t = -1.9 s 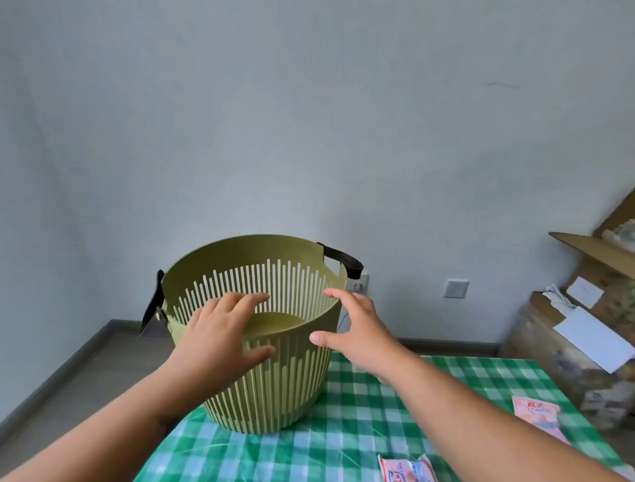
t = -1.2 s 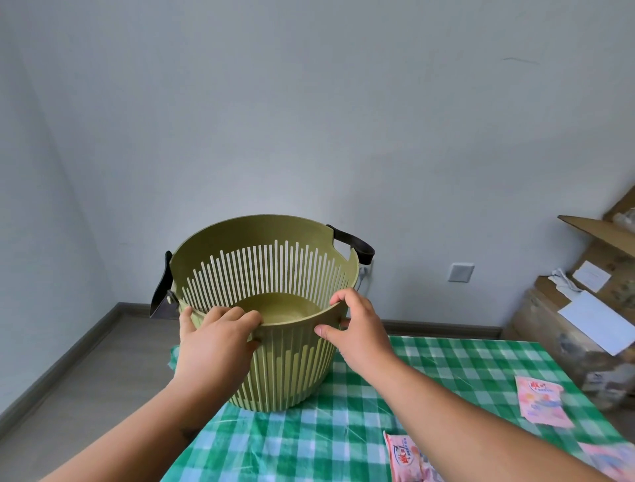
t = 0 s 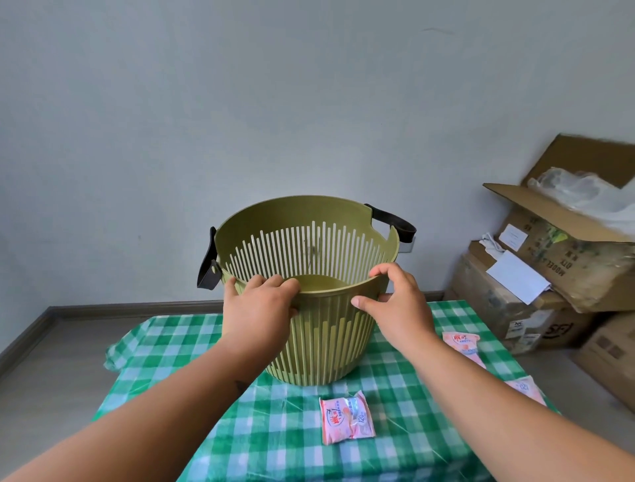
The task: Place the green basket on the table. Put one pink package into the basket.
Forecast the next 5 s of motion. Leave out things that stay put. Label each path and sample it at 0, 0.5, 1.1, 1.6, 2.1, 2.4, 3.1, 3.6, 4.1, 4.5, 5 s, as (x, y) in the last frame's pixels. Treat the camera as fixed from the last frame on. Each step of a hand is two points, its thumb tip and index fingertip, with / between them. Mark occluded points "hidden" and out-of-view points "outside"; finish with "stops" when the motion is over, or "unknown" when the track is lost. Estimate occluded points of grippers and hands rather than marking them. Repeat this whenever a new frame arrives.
small pink package: (346, 418) (346, 418) (346, 418) (345, 418) (343, 422) (343, 420) (341, 385) (338, 343) (338, 249) (313, 240) (309, 356)
left hand: (293, 305)/(294, 295) (299, 313)/(306, 281) (353, 390)/(369, 359) (342, 419)/(332, 388) (334, 417)/(323, 395) (334, 418)/(325, 393) (330, 398)/(323, 369) (323, 373)/(311, 333) (316, 279)/(303, 238) (299, 246)/(291, 218) (305, 255)/(293, 231)
right hand: (351, 297)/(368, 278) (357, 302)/(374, 273) (363, 358)/(395, 325) (354, 399)/(374, 381) (351, 411)/(366, 396) (351, 412)/(362, 396) (351, 392)/(359, 370) (353, 366)/(365, 337) (354, 276)/(375, 255) (336, 251)/(345, 222) (325, 253)/(331, 240)

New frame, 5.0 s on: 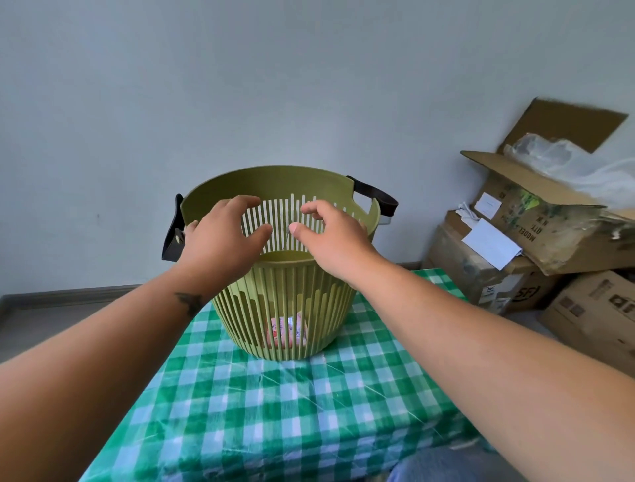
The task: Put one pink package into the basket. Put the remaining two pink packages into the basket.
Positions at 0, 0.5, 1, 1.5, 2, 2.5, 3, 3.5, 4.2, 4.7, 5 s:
small pink package: (494, 362) (494, 362) (494, 362) (494, 362) (487, 353) (485, 364) (445, 357) (418, 340) (401, 326) (403, 318) (405, 310)
left hand: (271, 222)/(258, 196) (374, 208)/(367, 175) (431, 268)/(433, 243) (434, 310)/(429, 292) (437, 329)/(429, 317) (428, 337)/(422, 326) (436, 341)/(418, 330) (426, 339)/(414, 329) (408, 326)/(395, 316) (411, 319)/(397, 310) (412, 312)/(400, 303)
right hand: (292, 218)/(300, 205) (370, 207)/(383, 186) (425, 267)/(437, 246) (446, 322)/(455, 307) (477, 349)/(502, 337) (484, 354)/(507, 341) (453, 347)/(461, 334) (428, 327)/(435, 316) (439, 314)/(443, 323) (437, 316)/(438, 318) (437, 311)/(436, 311)

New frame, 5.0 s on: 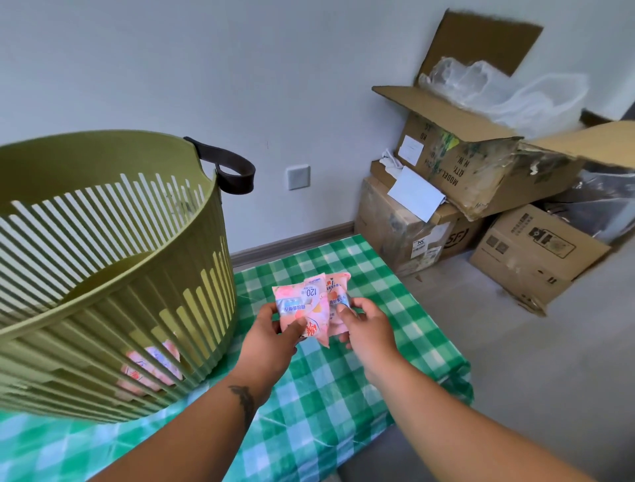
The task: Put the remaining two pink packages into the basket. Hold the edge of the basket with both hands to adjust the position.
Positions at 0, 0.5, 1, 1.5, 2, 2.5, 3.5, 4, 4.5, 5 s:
green slotted plastic basket: (114, 274) (114, 274) (114, 274) (114, 274) (114, 274) (114, 274) (114, 274) (128, 286) (139, 284) (100, 288)
small pink package: (303, 309) (292, 291) (252, 258) outside outside outside outside stops
small pink package: (336, 302) (335, 278) (316, 239) (114, 166) outside (2, 156) (80, 405) stops
left hand: (304, 316)/(292, 305) (293, 301)/(279, 284) (257, 275)/(236, 246) outside outside outside outside outside outside outside
right hand: (340, 305)/(340, 304) (339, 285)/(343, 283) (319, 258)/(325, 233) (50, 234)/(132, 185) outside outside (24, 222)/(34, 217) (8, 311)/(106, 219) (43, 345)/(125, 286) outside/(57, 277)

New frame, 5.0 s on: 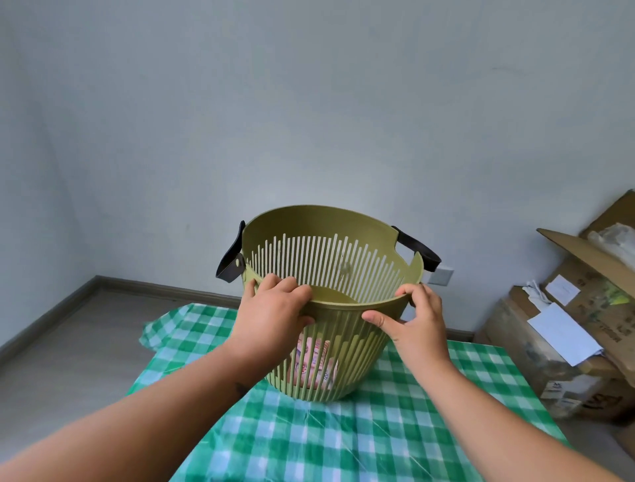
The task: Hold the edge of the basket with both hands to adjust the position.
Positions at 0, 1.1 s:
green slotted plastic basket: (325, 303) (227, 290)
left hand: (313, 316)/(307, 304) (210, 304)/(200, 289)
right hand: (366, 314)/(393, 295) (258, 290)/(284, 272)

